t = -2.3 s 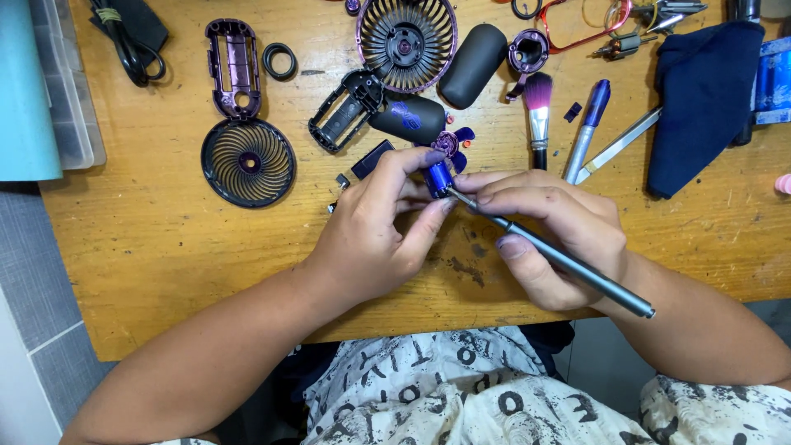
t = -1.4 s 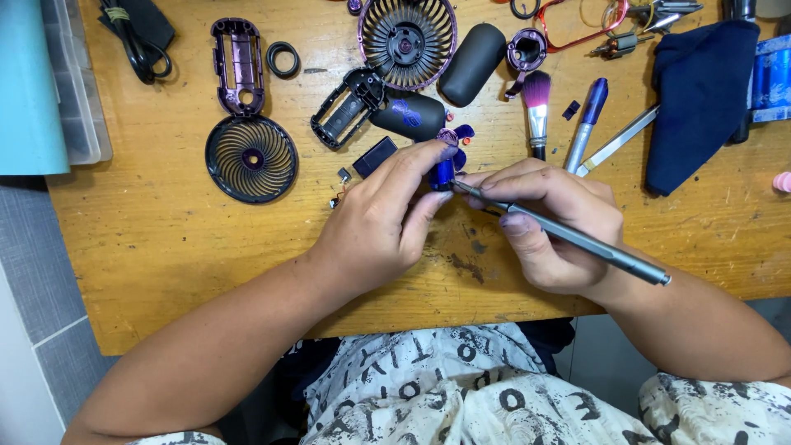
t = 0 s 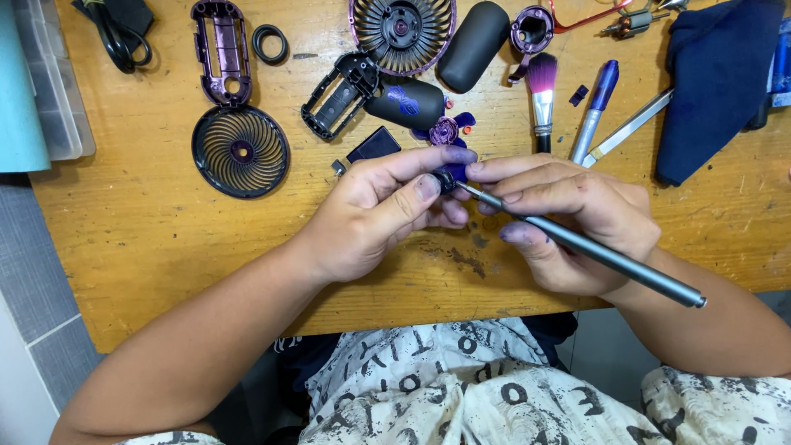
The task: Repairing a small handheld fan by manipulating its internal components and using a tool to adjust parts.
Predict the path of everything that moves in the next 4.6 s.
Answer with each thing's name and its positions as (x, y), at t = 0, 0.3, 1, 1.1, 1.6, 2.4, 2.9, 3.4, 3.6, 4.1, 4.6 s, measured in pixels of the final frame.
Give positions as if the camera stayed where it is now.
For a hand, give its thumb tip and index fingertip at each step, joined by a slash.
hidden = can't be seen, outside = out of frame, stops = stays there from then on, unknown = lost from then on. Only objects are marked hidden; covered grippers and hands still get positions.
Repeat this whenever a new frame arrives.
small blue motor: (450, 176) (451, 177) (452, 180) (453, 178) (449, 179) (456, 157) (454, 163) (458, 163) (457, 164) (454, 167) (456, 171)
grey precision screwdriver: (583, 245) (586, 245) (581, 258) (573, 260) (559, 273) (699, 248) (653, 298) (636, 285) (627, 287) (612, 297) (600, 303)
left hand: (431, 188)/(466, 157) (433, 191)/(465, 153) (443, 196)/(470, 154) (443, 193)/(469, 152) (444, 190)/(470, 152) (440, 170)/(473, 131) (435, 158)/(472, 145) (441, 162)/(475, 145) (440, 161)/(474, 146) (442, 158)/(478, 158) (448, 165)/(479, 162)
right hand: (505, 227)/(509, 208) (511, 230)/(514, 211) (499, 233)/(506, 220) (489, 230)/(502, 220) (479, 232)/(491, 226) outside/(653, 226) outside/(602, 298) (779, 341)/(596, 287) (762, 342)/(594, 289) (720, 361)/(579, 296) (687, 356)/(578, 297)

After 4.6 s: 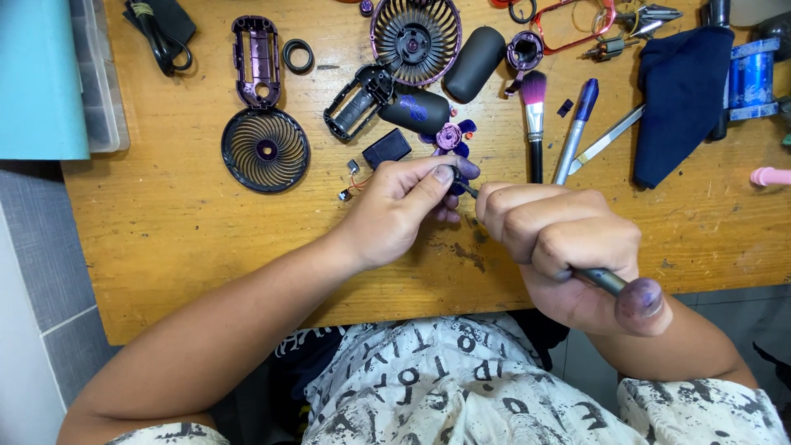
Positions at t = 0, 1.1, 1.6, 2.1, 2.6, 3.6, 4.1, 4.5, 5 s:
small blue motor: (456, 182) (462, 184) (462, 185) (465, 189) (457, 189) (465, 193) (464, 193) (473, 191) (473, 191)
grey precision screwdriver: (586, 272) (580, 278) (574, 276) (602, 268) (632, 197) (628, 198) (632, 193) (652, 168) (663, 162)
left hand: (450, 176)/(476, 174) (456, 179)/(478, 175) (456, 180)/(477, 177) (461, 183)/(481, 182) (442, 176)/(478, 185) (453, 180)/(486, 188) (462, 172)/(480, 203) (469, 198)/(496, 173) (470, 211)/(483, 172)
right hand: (649, 290)/(568, 278) (645, 297)/(560, 281) (634, 289)/(556, 277) (684, 276)/(581, 282) (773, 176)/(653, 224) (744, 196)/(654, 230) (749, 206)/(657, 223) outside/(665, 194) outside/(671, 187)

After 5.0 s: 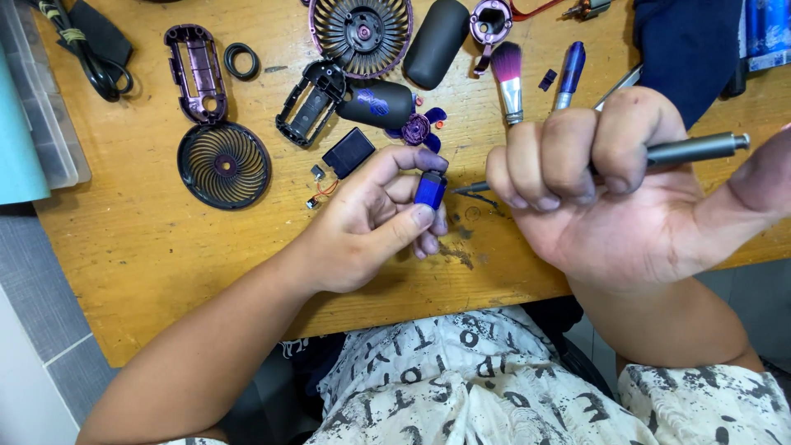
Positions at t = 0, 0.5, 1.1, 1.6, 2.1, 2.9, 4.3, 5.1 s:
small blue motor: (430, 190) (412, 182) (381, 184) (360, 180) (358, 182) (364, 184) (366, 190) (362, 193)
grey precision screwdriver: (601, 166) (605, 139) (515, 142) (449, 198) (443, 201) (438, 204) (425, 208) (421, 212)
left hand: (427, 214)/(441, 168) (395, 181)/(438, 169) (368, 160)/(412, 174) (338, 158)/(385, 177) (339, 162)/(383, 180) (346, 168)/(379, 178) (346, 172)/(379, 186) (339, 177)/(378, 189)
right hand: (787, 157)/(622, 188) (703, 110)/(633, 144) (542, 160)/(551, 132) (468, 213)/(444, 181) (467, 213)/(442, 184) (467, 216)/(442, 185) (464, 218)/(434, 199) (442, 222)/(428, 201)

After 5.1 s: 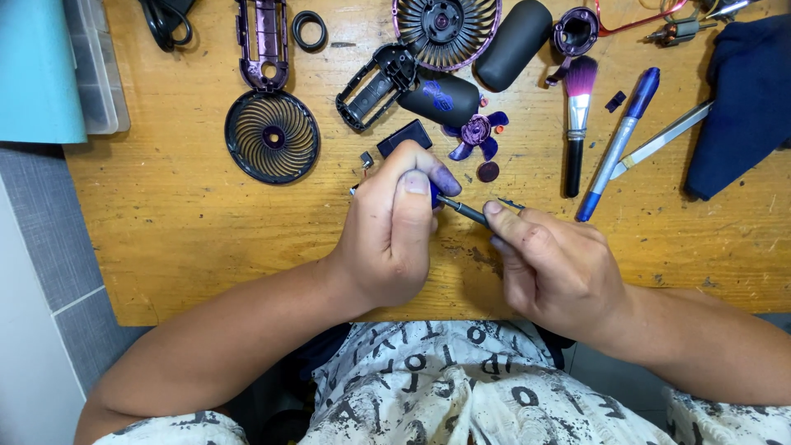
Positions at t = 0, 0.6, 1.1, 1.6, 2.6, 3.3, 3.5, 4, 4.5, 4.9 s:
small blue motor: (435, 194) (442, 194) (444, 197) (445, 199) (424, 172) (431, 149) (440, 142) (454, 160) stops
grey precision screwdriver: (482, 220) (489, 217) (496, 220) (495, 223) (539, 215) (552, 203) stops
left hand: (417, 174)/(449, 191) (435, 181)/(450, 188) (445, 189)/(451, 189) (431, 180)/(456, 192) (424, 138)/(447, 173) (409, 147)/(456, 126) (430, 159)/(458, 129) (456, 181)/(451, 145) (466, 195)/(469, 136) (466, 193)/(472, 135)
right hand: (501, 233)/(493, 210) (507, 239)/(498, 212) (518, 242)/(505, 212) (514, 242)/(503, 210) (540, 229)/(528, 195) (550, 216)/(539, 182) stops

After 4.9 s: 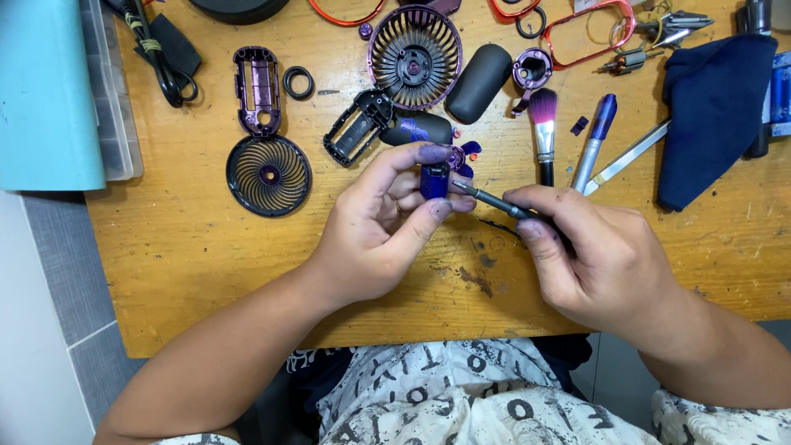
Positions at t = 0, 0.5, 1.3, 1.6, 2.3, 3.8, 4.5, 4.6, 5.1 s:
small blue motor: (434, 180) (433, 188) (435, 190) (435, 190) (442, 194) (439, 200) (444, 206) stops
grey precision screwdriver: (524, 214) (516, 211) (516, 214) (515, 213) (515, 215) (497, 210) stops
left hand: (443, 207)/(445, 156) (437, 207)/(441, 159) (439, 207)/(444, 161) (443, 208)/(443, 159) (445, 208)/(451, 161) (435, 212)/(448, 179) (439, 219)/(454, 179) stops
right hand: (528, 226)/(516, 198) (524, 224)/(511, 195) (523, 226)/(510, 198) (525, 225)/(510, 197) (521, 228)/(510, 202) (506, 219)/(503, 205) (512, 216)/(502, 203) stops

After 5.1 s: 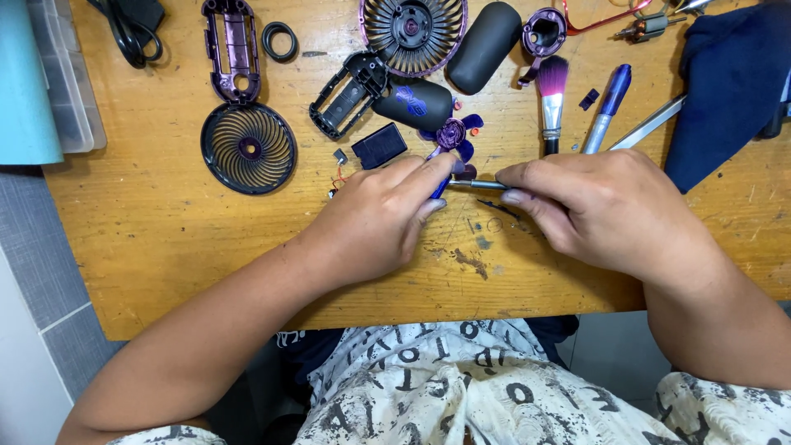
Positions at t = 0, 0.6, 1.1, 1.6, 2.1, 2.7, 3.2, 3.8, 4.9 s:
small blue motor: (441, 187) (445, 174) (444, 188) (437, 201) (446, 207) (440, 209) (447, 209) (440, 208) (425, 199)
grey precision screwdriver: (502, 187) (531, 194) (519, 200) (506, 208) (505, 217) (495, 218) (495, 220) (494, 216) (535, 203)
left hand: (434, 201)/(454, 155) (443, 193)/(472, 148) (436, 192)/(475, 168) (467, 218)/(458, 208) (458, 221)/(452, 207) (450, 223)/(444, 207) (451, 220)/(440, 207) (448, 219)/(438, 206) (460, 219)/(459, 210)
right hand: (513, 193)/(505, 181) (538, 206)/(533, 184) (530, 207)/(525, 183) (519, 218)/(507, 185) (536, 218)/(519, 201) (514, 223)/(506, 206) (523, 223)/(511, 211) (513, 219)/(504, 203) (537, 215)/(534, 184)

